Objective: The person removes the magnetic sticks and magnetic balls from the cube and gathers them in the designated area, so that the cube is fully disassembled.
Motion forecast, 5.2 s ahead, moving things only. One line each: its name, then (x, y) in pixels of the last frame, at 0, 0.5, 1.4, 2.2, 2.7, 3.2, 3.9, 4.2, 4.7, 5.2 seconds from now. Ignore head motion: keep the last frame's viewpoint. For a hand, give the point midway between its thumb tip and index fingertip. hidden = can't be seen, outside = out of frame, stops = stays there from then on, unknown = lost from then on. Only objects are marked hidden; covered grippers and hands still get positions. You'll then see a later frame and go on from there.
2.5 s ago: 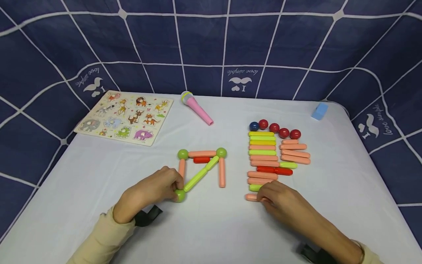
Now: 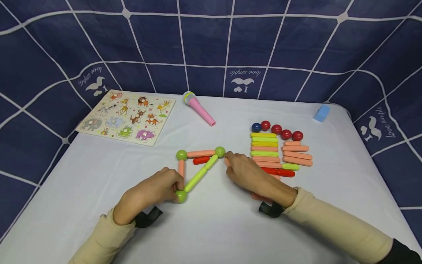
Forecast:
long pink magnetic stick: (229, 168) (246, 183) (265, 204) stops
green magnetic ball: (220, 152) (220, 152) (220, 152) (220, 152) (217, 152) (230, 164) (233, 169) (234, 169) (239, 167) (272, 147)
short lime magnetic stick: (212, 162) (212, 162) (212, 162) (212, 162) (212, 162) (219, 172) (220, 174) stops
long pink magnetic stick: (201, 153) (201, 153) (201, 153) (201, 153) (201, 153) (212, 159) (215, 162) stops
green magnetic ball: (182, 155) (182, 155) (182, 155) (182, 155) (182, 155) (193, 155) stops
left hand: (175, 202) (175, 202) (176, 202) (176, 203) (175, 202) (172, 199) (170, 197) stops
right hand: (225, 165) (236, 187) (263, 207) (232, 164) (214, 156) (224, 168) (225, 173) (226, 172) (231, 167) (268, 149)

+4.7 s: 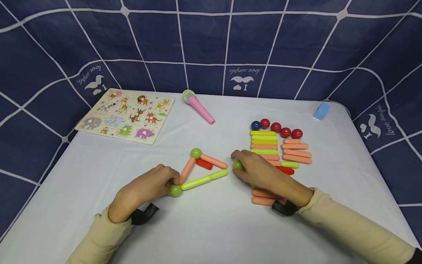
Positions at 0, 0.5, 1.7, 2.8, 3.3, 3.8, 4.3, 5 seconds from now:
green magnetic ball: (238, 166) (271, 146) (307, 135) stops
short lime magnetic stick: (219, 175) (219, 175) (219, 175) (213, 177) (226, 178) (274, 167) (301, 170) (304, 170)
right hand: (231, 166) (267, 147) (302, 129) (209, 181) (222, 181) (269, 170) (300, 173) (291, 174)

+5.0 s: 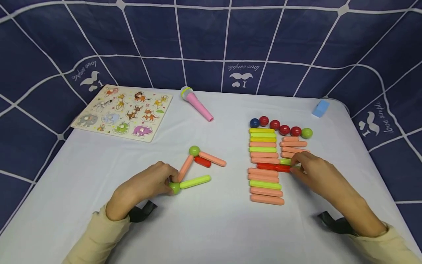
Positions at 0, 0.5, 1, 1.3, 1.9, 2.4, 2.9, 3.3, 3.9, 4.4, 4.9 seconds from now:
long lime magnetic stick: (196, 182) (196, 182) (192, 186) (192, 187) (201, 191) (245, 181) (294, 175) (294, 176) (299, 177) stops
long pink magnetic stick: (212, 159) (212, 159) (212, 159) (212, 159) (212, 159) (212, 159) (212, 159) (212, 159) (212, 159) (204, 155) (216, 157)
right hand: (290, 172) (212, 187) (193, 186) (194, 189) (204, 191) (246, 182) (296, 182) (301, 183) (252, 169) (203, 158) (204, 158)

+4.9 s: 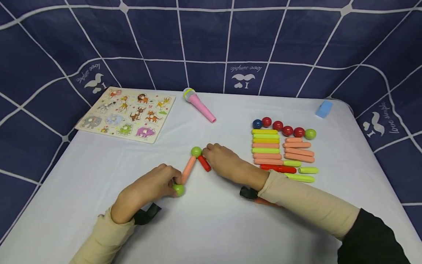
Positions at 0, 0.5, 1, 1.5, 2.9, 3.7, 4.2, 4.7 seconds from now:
long pink magnetic stick: (218, 158) (231, 160) (284, 152) (308, 146) (315, 150) stops
short red magnetic stick: (204, 164) (204, 164) (204, 164) (204, 164) (204, 164) (207, 159) (242, 159) (295, 158)
right hand: (207, 160) (225, 160) (281, 156) (308, 148) (205, 163) (206, 162) (239, 160) (293, 162)

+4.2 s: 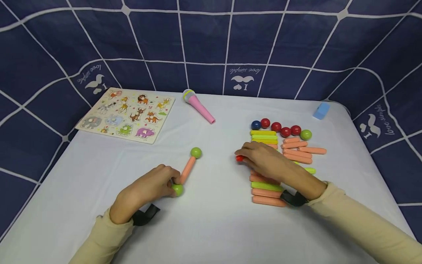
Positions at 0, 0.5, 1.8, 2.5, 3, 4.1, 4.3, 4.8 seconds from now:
short red magnetic stick: (241, 158) (293, 158) (304, 166) stops
green magnetic ball: (177, 190) (178, 190) (178, 189) (177, 190) (204, 188) (218, 164) (219, 166) (276, 144)
long pink magnetic stick: (187, 170) (187, 170) (187, 170) (187, 170) (193, 171) (201, 163) stops
green magnetic ball: (196, 153) (196, 153) (196, 153) (193, 153) (184, 155) (182, 160) stops
left hand: (172, 196) (172, 196) (174, 192) (188, 154) (182, 159) (184, 165) stops
right hand: (238, 160) (291, 162) (304, 166) (301, 167) (298, 166) (213, 167) (214, 168) (272, 146)

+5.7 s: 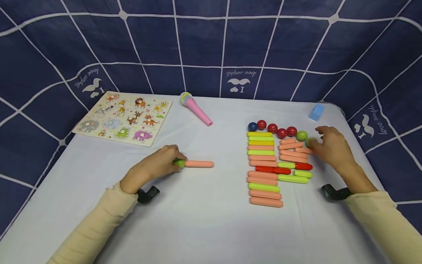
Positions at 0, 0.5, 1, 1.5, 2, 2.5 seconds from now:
long pink magnetic stick: (200, 164) (200, 163) (197, 166) (238, 160) (311, 155) (328, 162)
green magnetic ball: (179, 164) (180, 163) (179, 163) (179, 162) (179, 162) (197, 147)
left hand: (180, 166) (179, 166) (179, 166) (179, 164) (179, 164) (196, 150)
right hand: (312, 135) (218, 160) (200, 170) (240, 164) (317, 157) (334, 164)

